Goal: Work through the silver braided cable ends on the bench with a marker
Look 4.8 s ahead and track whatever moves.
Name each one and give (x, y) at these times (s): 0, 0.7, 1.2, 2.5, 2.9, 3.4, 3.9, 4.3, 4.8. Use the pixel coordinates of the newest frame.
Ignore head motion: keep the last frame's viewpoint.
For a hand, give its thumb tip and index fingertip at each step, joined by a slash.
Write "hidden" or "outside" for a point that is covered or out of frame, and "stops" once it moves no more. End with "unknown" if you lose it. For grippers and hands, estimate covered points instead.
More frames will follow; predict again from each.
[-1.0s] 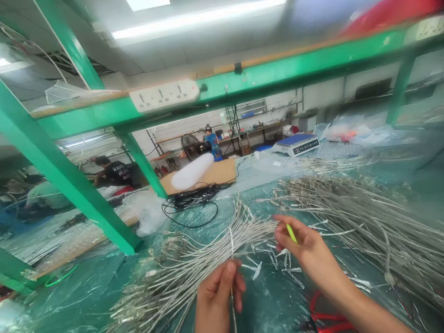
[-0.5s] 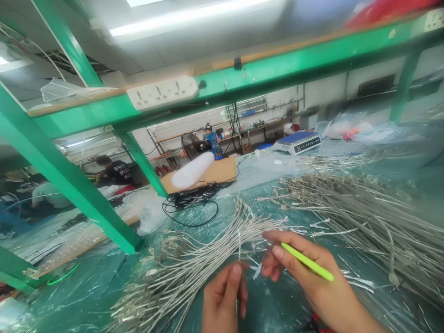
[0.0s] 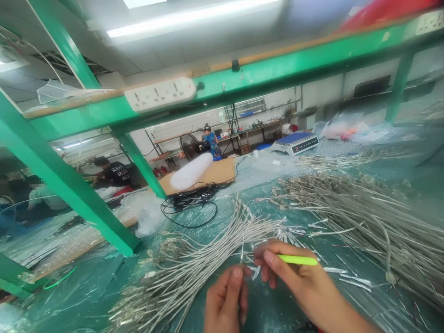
neon yellow-green marker-like tool: (294, 260) (294, 260) (295, 251) (299, 248) (300, 278) (284, 276) (288, 279) (285, 309) (284, 281)
silver braided cable: (241, 283) (243, 283) (245, 283) (246, 285) (243, 295) (249, 292) (249, 292) (245, 294) (248, 296)
left hand: (240, 267)/(250, 277) (242, 268)/(251, 277) (247, 271)/(255, 280) (249, 273)/(255, 276) (247, 272)/(248, 279) (255, 278)/(252, 283) (254, 278)/(252, 283) (249, 273)/(249, 280) (252, 278)/(252, 282)
right hand: (265, 254)/(254, 260) (265, 253)/(259, 271) (265, 247)/(261, 265) (272, 239)/(260, 246) (268, 261)/(261, 251) (253, 273)/(252, 273) (258, 271)/(262, 282) (263, 290)/(257, 293) (261, 265)/(258, 269)

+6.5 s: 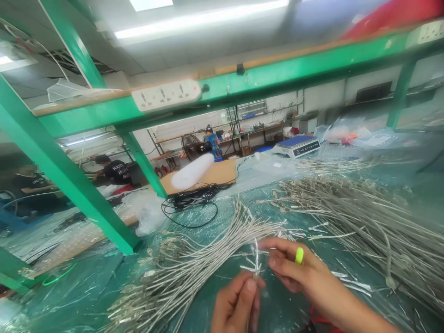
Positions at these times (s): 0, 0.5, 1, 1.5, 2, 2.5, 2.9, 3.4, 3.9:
neon yellow-green marker-like tool: (299, 256) (290, 261) (287, 264) (294, 244) (296, 238) (277, 274) (283, 254) (282, 269) (291, 254)
silver braided cable: (255, 287) (254, 288) (251, 287) (244, 291) (245, 289) (251, 285) stops
left hand: (256, 280)/(267, 290) (251, 279)/(265, 295) (256, 280)/(254, 287) (249, 272)/(249, 276) (251, 274)/(251, 276) (255, 280)/(255, 283) (256, 282)/(263, 282) (252, 280)/(262, 295) (251, 277)/(262, 286)
right hand: (266, 256)/(259, 252) (259, 272)/(263, 276) (258, 270)/(268, 279) (268, 239)/(280, 254) (271, 232)/(284, 253) (254, 274)/(257, 277) (263, 254)/(268, 265) (255, 293)/(247, 259) (261, 253)/(270, 270)

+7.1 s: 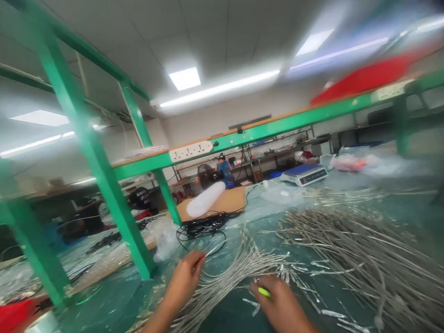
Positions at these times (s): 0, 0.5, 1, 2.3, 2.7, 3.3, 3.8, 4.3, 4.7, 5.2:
neon yellow-green marker-like tool: (264, 291) (268, 270) (260, 296) (270, 300) (273, 302) (271, 298) (273, 294) (277, 294) (275, 294) (272, 302)
silver braided cable: hidden (263, 266) (251, 290) (244, 297) (245, 298) (247, 299) (244, 298) (245, 299) (244, 298) (241, 295)
right hand: (253, 283)/(256, 301) (250, 260)/(253, 276) (244, 295)/(249, 316) (255, 292)/(249, 290) (257, 291)/(250, 288) (254, 290)/(246, 290) (255, 284)/(251, 286) (258, 283)/(254, 291) (256, 283)/(252, 293) (252, 290)/(247, 303)

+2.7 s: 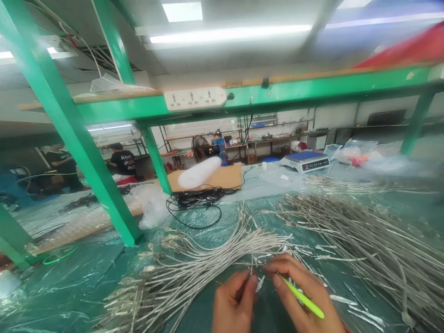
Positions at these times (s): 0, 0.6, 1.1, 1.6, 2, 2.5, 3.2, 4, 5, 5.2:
neon yellow-green marker-like tool: (300, 296) (300, 291) (302, 287) (309, 288) (307, 289) (304, 298) (308, 295) (307, 300) (301, 297) (301, 293)
left hand: (258, 278)/(259, 292) (260, 278)/(263, 297) (260, 278)/(263, 299) (261, 278)/(264, 300) (260, 283)/(265, 291) (255, 273)/(255, 305) (253, 271)/(259, 293) (256, 273)/(256, 300) (258, 276)/(257, 303) (258, 277)/(260, 300)
right hand: (276, 279)/(268, 276) (273, 278)/(263, 278) (276, 272)/(268, 273) (282, 272)/(272, 280) (280, 272)/(270, 282) (274, 281)/(266, 294) (279, 277)/(272, 290) (276, 282)/(270, 301) (273, 280)/(267, 293) (275, 278)/(265, 274)

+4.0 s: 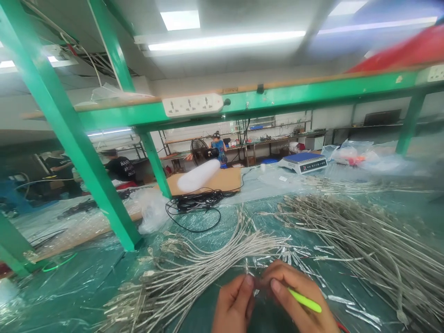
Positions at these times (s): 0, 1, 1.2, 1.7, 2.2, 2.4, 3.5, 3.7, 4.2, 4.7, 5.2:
neon yellow-green marker-like tool: (302, 300) (297, 298) (297, 293) (291, 303) (293, 318) (299, 309) (291, 298) (296, 301) (293, 310) (289, 295) (298, 311)
left hand: (254, 275)/(255, 302) (256, 278)/(256, 305) (257, 278)/(259, 302) (254, 278)/(254, 303) (253, 279)/(255, 306) (250, 275)/(255, 297) (255, 280)/(256, 306) (252, 276)/(255, 298) (251, 276)/(254, 299) (251, 276)/(255, 295) (246, 273)/(251, 275)
right hand: (273, 283)/(267, 302) (271, 281)/(264, 294) (273, 279)/(263, 276) (266, 287)/(254, 288) (268, 302)/(255, 300) (271, 294)/(259, 299) (270, 283)/(260, 285) (272, 284)/(263, 288) (270, 293)/(258, 298) (268, 280)/(262, 291) (270, 295)/(260, 302)

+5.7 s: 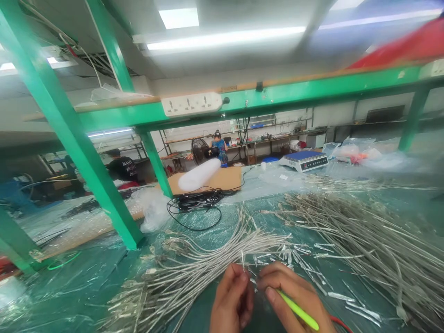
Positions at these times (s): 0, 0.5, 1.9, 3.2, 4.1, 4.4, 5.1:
neon yellow-green marker-like tool: (296, 308) (293, 306) (297, 307) (293, 279) (299, 304) stops
silver braided cable: (244, 276) (247, 276) (245, 276) (231, 269) (243, 273) stops
left hand: (246, 271)/(247, 285) (251, 273)/(249, 286) (248, 271)/(246, 285) (232, 264)/(235, 276) (245, 269)/(244, 280) stops
right hand: (268, 291)/(257, 298) (268, 289)/(256, 293) (270, 290)/(260, 297) (274, 265)/(268, 273) (271, 288)/(261, 299) stops

